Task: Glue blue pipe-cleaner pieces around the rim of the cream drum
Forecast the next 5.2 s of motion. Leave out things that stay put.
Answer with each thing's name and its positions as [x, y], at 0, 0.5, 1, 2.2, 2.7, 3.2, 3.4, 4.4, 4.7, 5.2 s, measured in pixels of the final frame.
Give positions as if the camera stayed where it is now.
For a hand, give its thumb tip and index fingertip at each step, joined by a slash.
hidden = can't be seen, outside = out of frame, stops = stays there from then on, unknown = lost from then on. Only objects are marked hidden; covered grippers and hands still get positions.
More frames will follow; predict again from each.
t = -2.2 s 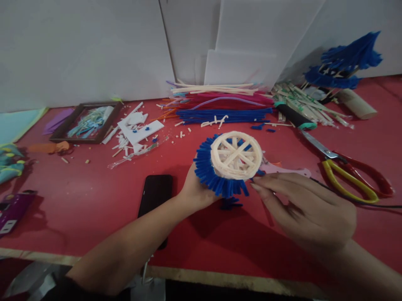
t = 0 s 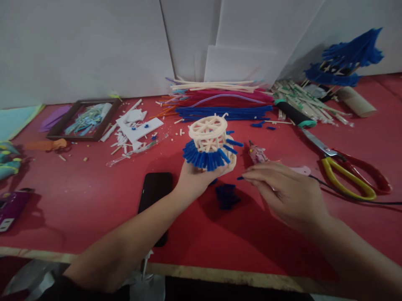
cream pipe-cleaner drum with blue fringe: [209, 145] [228, 158] [229, 158] [204, 140] [211, 148] [230, 162] [229, 161] [230, 161] [226, 157] [232, 159]
short blue pipe-cleaner piece: [241, 178] [256, 165] [259, 166] hidden hidden hidden hidden hidden hidden hidden
short blue pipe-cleaner piece: hidden hidden hidden hidden [245, 173] [256, 181] [259, 181] [254, 179] [252, 172] hidden
left hand: [232, 165]/[221, 150] [213, 145]/[224, 143] [216, 147]/[227, 146] [228, 157]/[215, 143] [215, 150]/[226, 151] [219, 137]/[232, 135] [218, 138]/[227, 136] [217, 137]/[230, 134] [213, 139]/[227, 136] [242, 189]/[227, 138]
right hand: [253, 177]/[243, 177] [265, 172]/[260, 170] [263, 174]/[257, 173] [237, 181]/[232, 180] [253, 175]/[247, 174] [262, 185]/[261, 186] [264, 183]/[260, 183] [257, 185]/[252, 185] [259, 185]/[253, 180] [263, 187]/[252, 184]

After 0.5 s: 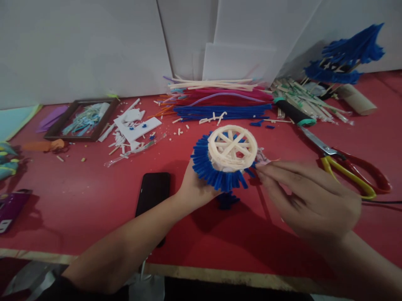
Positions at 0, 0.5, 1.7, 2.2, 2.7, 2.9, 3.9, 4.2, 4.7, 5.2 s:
cream pipe-cleaner drum with blue fringe: [226, 158] [227, 158] [202, 140] [209, 148] [227, 162] [227, 161] [228, 161] [224, 157] [230, 160] [230, 160]
short blue pipe-cleaner piece: hidden hidden hidden [243, 174] [254, 181] [257, 181] [252, 180] [250, 173] hidden hidden
left hand: [211, 145]/[222, 143] [214, 147]/[225, 145] [225, 157]/[212, 142] [213, 150]/[224, 151] [216, 137]/[230, 134] [215, 138]/[225, 135] [214, 137]/[228, 134] [211, 139]/[225, 135] [240, 189]/[225, 138] [234, 174]/[221, 139]
right hand: [263, 173]/[258, 170] [261, 174]/[255, 174] [235, 181]/[231, 180] [251, 175]/[245, 174] [260, 186]/[258, 187] [262, 184]/[258, 184] [255, 186]/[250, 186] [256, 185]/[251, 181] [261, 188]/[249, 185] [254, 187]/[247, 186]

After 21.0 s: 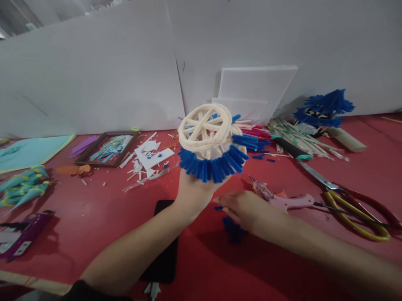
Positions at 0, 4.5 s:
right hand: [220, 212]/[219, 210] [217, 195]/[215, 181]

